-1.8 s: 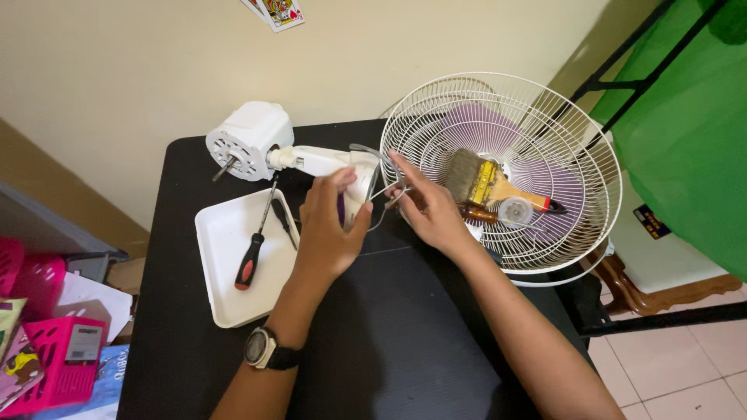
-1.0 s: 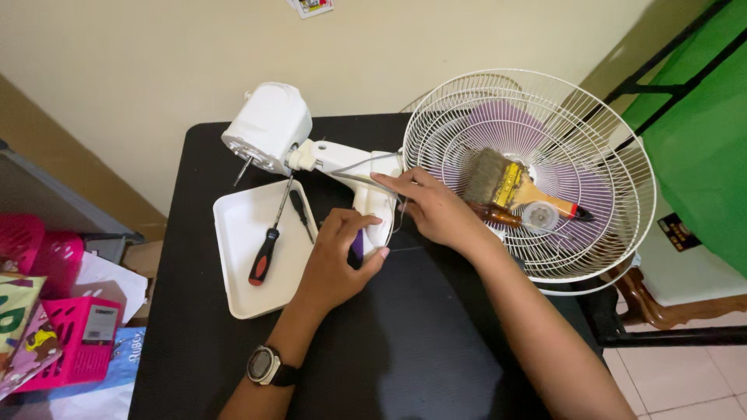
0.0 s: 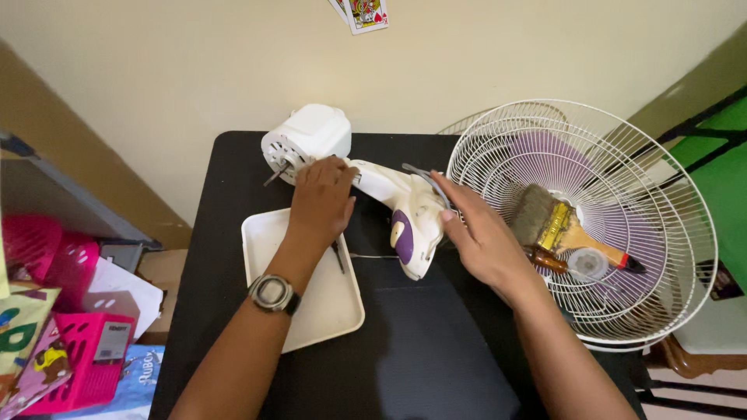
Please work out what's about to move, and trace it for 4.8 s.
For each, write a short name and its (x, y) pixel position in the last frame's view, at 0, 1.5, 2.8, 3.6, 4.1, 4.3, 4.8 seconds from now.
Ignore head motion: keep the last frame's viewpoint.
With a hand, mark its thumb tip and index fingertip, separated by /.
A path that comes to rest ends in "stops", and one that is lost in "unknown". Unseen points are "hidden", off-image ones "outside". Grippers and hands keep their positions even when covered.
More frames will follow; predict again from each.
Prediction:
white fan body with motor and purple-trimmed base: (368, 178) (365, 165) (337, 170) (340, 174) (332, 172) (317, 179) (317, 179)
white plastic tray with two screwdrivers: (306, 282) (306, 282) (306, 282) (306, 282) (306, 282) (282, 317) (272, 324)
left hand: (354, 200)/(355, 169) (344, 160)/(351, 141) (312, 174)/(320, 146) (317, 194)/(323, 167) (284, 241)/(284, 218) (261, 258)/(260, 238) (233, 272)/(230, 246)
right hand: (443, 214)/(438, 175) (420, 264)/(418, 202) (395, 223)/(400, 186) (397, 226)/(399, 193) (389, 233)/(393, 188) (355, 262)/(339, 235) (317, 275)/(315, 244)

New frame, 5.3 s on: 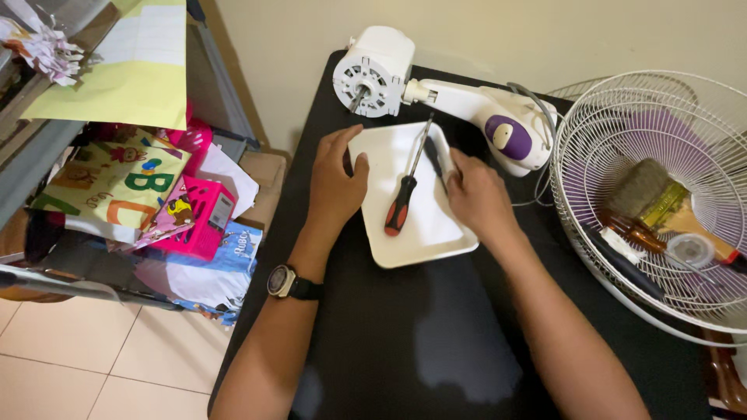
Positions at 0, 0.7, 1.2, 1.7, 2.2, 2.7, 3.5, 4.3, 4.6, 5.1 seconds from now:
white fan body with motor and purple-trimmed base: (451, 99) (451, 99) (451, 99) (489, 99) (482, 95) (484, 106) (468, 112) (464, 114) (462, 120) (462, 125)
white plastic tray with two screwdrivers: (412, 194) (567, 192) (728, 208) (663, 178) (646, 172) stops
left hand: (362, 158)/(358, 129) (507, 141)/(503, 90) (630, 183)/(657, 143) (598, 151)/(613, 107) (581, 159)/(597, 119) (559, 175)/(570, 144) (467, 113)/(480, 89) (463, 133)/(456, 88) (465, 139)/(455, 93) (452, 161)/(462, 102)
right hand: (453, 177)/(452, 150) (643, 174)/(656, 131) outside (726, 184)/(738, 162) (701, 174)/(724, 150) (623, 167)/(624, 144) (530, 159)/(550, 130) (525, 176)/(558, 131) (532, 179)/(568, 138) (531, 186)/(563, 146)

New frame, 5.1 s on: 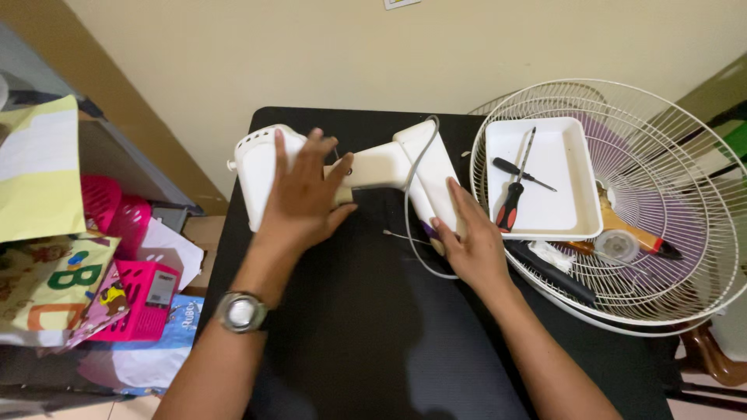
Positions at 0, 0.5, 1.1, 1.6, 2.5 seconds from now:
white fan body with motor and purple-trimmed base: (369, 167) (350, 169) (349, 170) (338, 181) (331, 173)
left hand: (355, 212)/(347, 156) (296, 225)/(290, 147) (291, 226)/(288, 148) (290, 236)/(288, 153) (290, 223)/(277, 147)
right hand: (433, 221)/(451, 178) (426, 218)/(441, 178) (426, 218)/(440, 179) (424, 192)/(412, 152) (360, 194)/(353, 157)

